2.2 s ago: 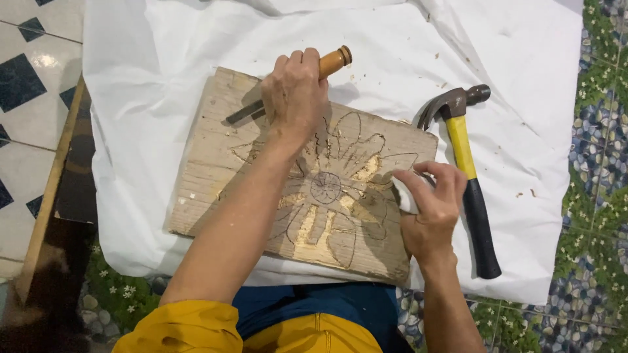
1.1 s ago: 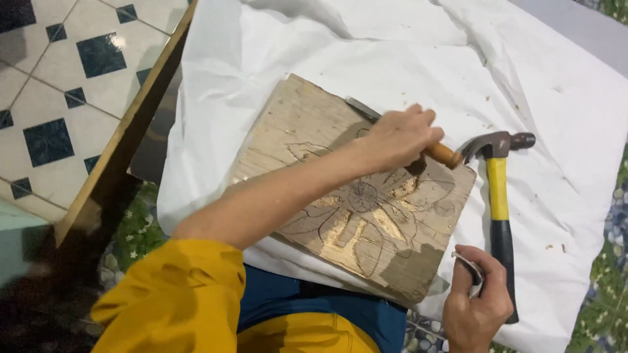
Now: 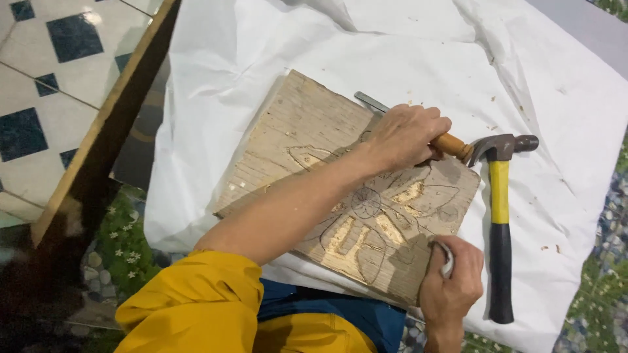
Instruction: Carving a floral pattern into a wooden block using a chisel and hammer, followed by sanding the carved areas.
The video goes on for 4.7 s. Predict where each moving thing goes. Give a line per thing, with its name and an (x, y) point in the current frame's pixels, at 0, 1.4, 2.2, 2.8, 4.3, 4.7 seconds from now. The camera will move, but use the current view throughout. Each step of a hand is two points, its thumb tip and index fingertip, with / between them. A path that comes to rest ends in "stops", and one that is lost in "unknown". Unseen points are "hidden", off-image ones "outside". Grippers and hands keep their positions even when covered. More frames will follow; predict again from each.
wooden-handled chisel: (414, 126) (410, 148) (410, 150) (408, 153) (406, 149) (406, 148)
blue-backed piece of sandpaper: (444, 258) (437, 238) (438, 253) (416, 240) (426, 251) (416, 247)
left hand: (443, 149)/(435, 141) (425, 170)/(430, 159) (428, 171)/(430, 162) (429, 176)/(432, 159) (429, 172)/(427, 159) (425, 170)/(426, 159)
right hand: (438, 248)/(440, 239) (428, 239)/(463, 208) (432, 252)/(430, 237) (411, 230)/(407, 223) (412, 245)/(418, 231) (408, 246)/(411, 228)

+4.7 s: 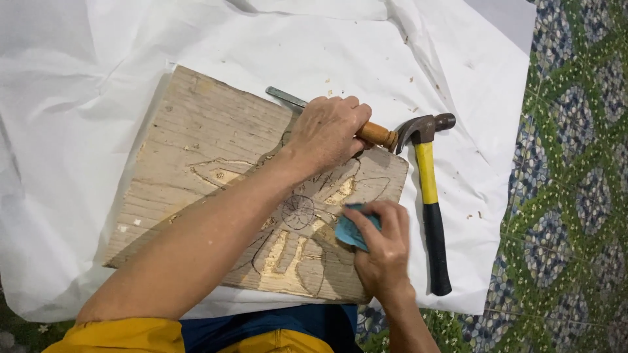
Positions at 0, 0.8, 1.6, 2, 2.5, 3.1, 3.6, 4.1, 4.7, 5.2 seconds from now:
wooden-handled chisel: (332, 116) (333, 106) (349, 102) (344, 100) (344, 99) (343, 101) (343, 97) (342, 98) (325, 80) (326, 78)
blue-backed piece of sandpaper: (355, 227) (375, 220) (382, 199) (382, 204) (371, 209) (335, 226) (380, 205) (363, 211) (350, 221) (350, 220)
left hand: (356, 138)/(355, 126) (362, 127)/(361, 118) (362, 130)/(372, 114) (361, 130)/(370, 113) (361, 129)/(369, 110) (361, 130)/(369, 111) (362, 128)/(369, 110) (360, 127)/(368, 109) (352, 86)/(359, 78) (354, 90)/(357, 83)
right hand: (348, 226)/(348, 208) (377, 220)/(369, 204) (379, 201)/(378, 189) (380, 203)/(380, 194) (371, 205)/(370, 196) (340, 218)/(337, 207) (370, 210)/(370, 197) (371, 210)/(364, 199) (344, 217)/(353, 204) (347, 217)/(353, 207)

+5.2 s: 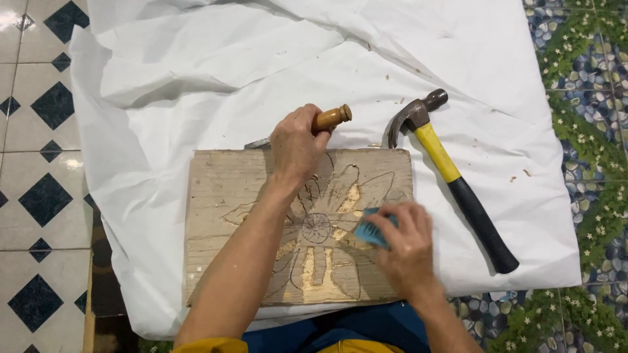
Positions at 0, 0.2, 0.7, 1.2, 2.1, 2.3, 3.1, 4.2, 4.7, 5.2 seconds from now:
wooden-handled chisel: (298, 129) (299, 129) (299, 128) (264, 122) (295, 141) (275, 121) (278, 117) (241, 113) stops
blue-backed piece of sandpaper: (373, 228) (390, 221) (381, 224) (378, 229) (386, 218) (386, 217) (389, 218) (400, 217) (390, 219) (375, 227)
left hand: (325, 126)/(322, 121) (326, 127)/(323, 120) (324, 125)/(322, 117) (288, 105)/(283, 101) (339, 168)/(335, 142) (300, 114)/(295, 110) (299, 120)/(294, 110) (267, 108)/(259, 101) stops
right hand: (371, 227)/(369, 216) (388, 221)/(383, 208) (383, 230)/(374, 215) (381, 234)/(371, 219) (387, 223)/(378, 204) (389, 223)/(378, 205) (389, 219)/(379, 209) (403, 220)/(392, 205) (392, 221)/(380, 206) (370, 230)/(366, 215)

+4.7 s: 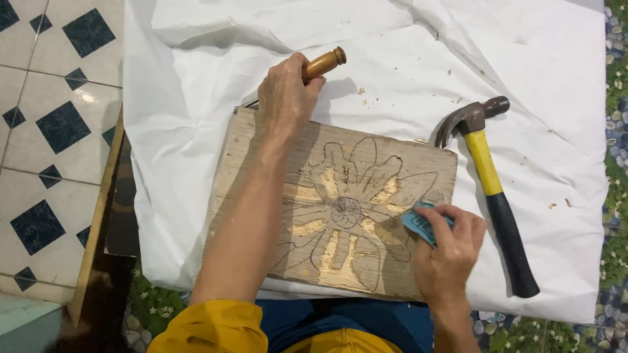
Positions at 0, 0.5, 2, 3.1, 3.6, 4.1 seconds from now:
wooden-handled chisel: (291, 81) (293, 83) (208, 182) (246, 155) (236, 152) (235, 149)
blue-backed piece of sandpaper: (423, 223) (404, 228) (466, 212) (415, 120) stops
left hand: (318, 82)/(312, 72) (319, 82)/(313, 72) (240, 162)/(229, 166) (279, 144)/(269, 130) (262, 139)/(254, 124) (263, 135)/(251, 119)
right hand: (426, 226)/(418, 208) (400, 230)/(401, 214) (459, 224)/(461, 201) (410, 148)/(430, 97) unknown

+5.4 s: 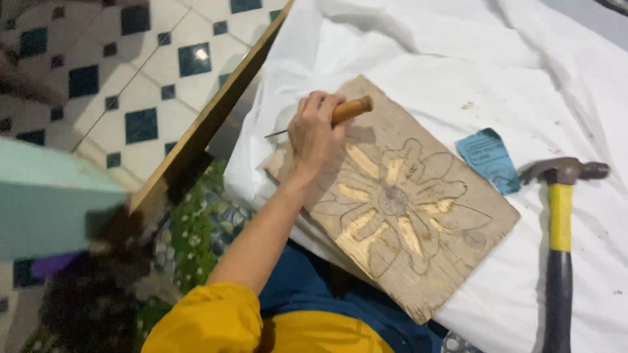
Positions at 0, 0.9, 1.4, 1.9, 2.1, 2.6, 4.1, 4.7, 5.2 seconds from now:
wooden-handled chisel: (319, 120) (471, 201) (548, 261) (537, 302) (537, 298) (543, 279) (530, 271) (520, 272) (506, 270)
yellow and black claw hammer: (559, 248) (576, 261) outside outside outside outside outside outside outside
left hand: (345, 124)/(344, 105) (496, 214)/(501, 200) (607, 301)/(615, 288) (585, 351)/(591, 329) (589, 344)/(589, 322) (591, 311)/(587, 291) (580, 293)/(564, 279) (563, 299)/(549, 282) (545, 302)/(530, 289)
right hand: (559, 281)/(584, 273) (553, 259)/(571, 260) (581, 348)/(578, 340) outside outside outside outside outside outside

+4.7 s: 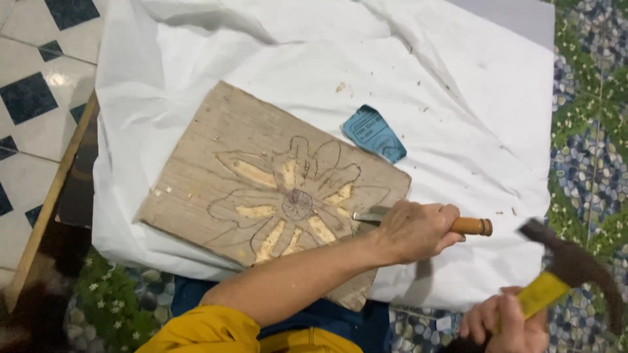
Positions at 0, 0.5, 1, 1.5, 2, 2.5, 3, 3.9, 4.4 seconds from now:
wooden-handled chisel: (423, 222) (413, 223) (417, 226) (433, 233) (436, 215) (436, 222) (437, 216) (429, 217) (426, 222)
yellow and black claw hammer: (530, 302) (481, 293) (499, 305) (519, 306) (553, 298) (566, 294) (577, 310) (516, 294) (516, 298)
left hand: (457, 235)/(445, 224) (447, 241)/(434, 232) (445, 247)/(436, 237) (470, 253)/(463, 238) (478, 230)/(472, 218) (477, 238)/(468, 227) (473, 229)/(467, 220) (458, 231)/(453, 226) (456, 235)/(451, 228)
right hand: (509, 295)/(511, 286) (467, 297)/(464, 284) (482, 301)/(480, 295) (500, 300)/(498, 292) (523, 293)/(527, 287) (543, 288)/(541, 280) (542, 294)/(534, 304) (504, 295)/(503, 289) (497, 293)/(500, 292)

